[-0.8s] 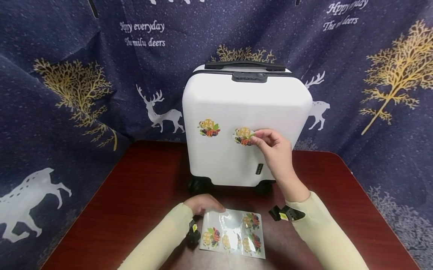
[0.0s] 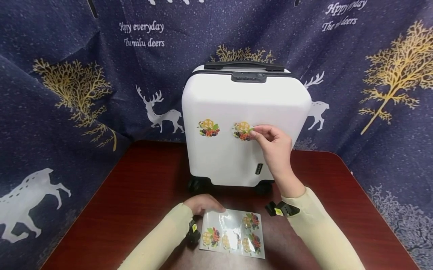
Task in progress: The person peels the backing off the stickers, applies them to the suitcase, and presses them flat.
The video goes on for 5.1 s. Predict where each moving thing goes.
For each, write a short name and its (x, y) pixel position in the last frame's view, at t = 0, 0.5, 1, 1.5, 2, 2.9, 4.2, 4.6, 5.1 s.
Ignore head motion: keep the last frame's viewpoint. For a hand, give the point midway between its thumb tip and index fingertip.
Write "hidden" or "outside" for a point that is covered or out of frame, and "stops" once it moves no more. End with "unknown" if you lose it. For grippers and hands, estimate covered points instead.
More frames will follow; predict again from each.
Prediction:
right hand: (251, 130) (249, 129) (249, 128) (248, 127) (249, 127) (248, 138) (254, 191) (253, 199) (251, 212)

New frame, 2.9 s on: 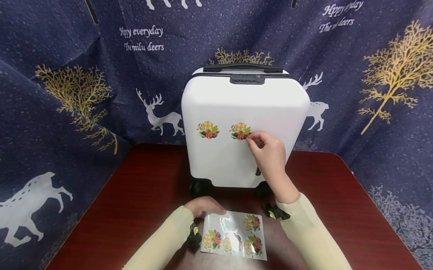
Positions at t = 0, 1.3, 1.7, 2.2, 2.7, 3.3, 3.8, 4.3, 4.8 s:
left hand: (224, 216) (225, 217) (224, 217) (224, 217) (224, 216) (224, 217) (233, 216) (243, 216) (242, 217)
right hand: (248, 139) (254, 192) (254, 200) (252, 213) (251, 217) (252, 219) (252, 218) (251, 217) (246, 216)

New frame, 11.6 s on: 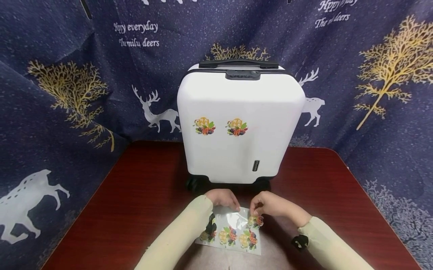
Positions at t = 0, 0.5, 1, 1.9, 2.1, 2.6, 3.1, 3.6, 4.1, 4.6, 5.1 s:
fruit and flower sticker: (256, 221) (254, 212) (254, 200) (258, 169) (261, 163) (266, 147) (267, 139) (267, 132) (269, 129) stops
right hand: (252, 216) (252, 207) (255, 195) (265, 165) (267, 158) (274, 142) (277, 134) (276, 129) stops

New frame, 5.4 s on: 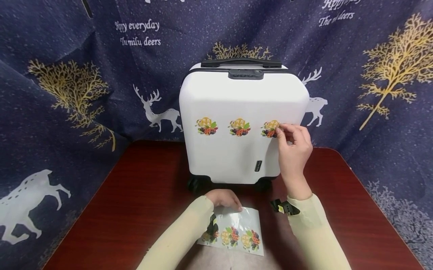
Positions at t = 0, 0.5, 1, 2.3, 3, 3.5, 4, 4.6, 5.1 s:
glossy white sticker sheet: (232, 229) (232, 229) (232, 229) (234, 225) (238, 220) (238, 232) (230, 239) (231, 231) (233, 225)
left hand: (241, 212) (241, 212) (241, 212) (241, 208) (240, 202) (231, 205) (242, 206) (230, 199) (217, 196)
right hand: (279, 125) (282, 128) (282, 136) (268, 207) (267, 227) (266, 215) (247, 207) (244, 225) (256, 234)

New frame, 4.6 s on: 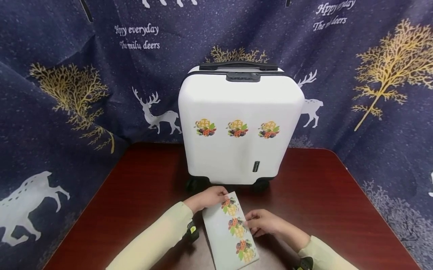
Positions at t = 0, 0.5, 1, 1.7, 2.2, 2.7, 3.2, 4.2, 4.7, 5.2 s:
glossy white sticker sheet: (229, 231) (231, 225) (237, 227) (232, 225) (230, 227) stops
left hand: (228, 200) (215, 196) (212, 209) (204, 212) (205, 213) (204, 213) (204, 214) (203, 212) stops
right hand: (242, 225) (255, 233) (259, 218) (254, 212) (253, 216) (247, 208) (223, 205) (207, 208) stops

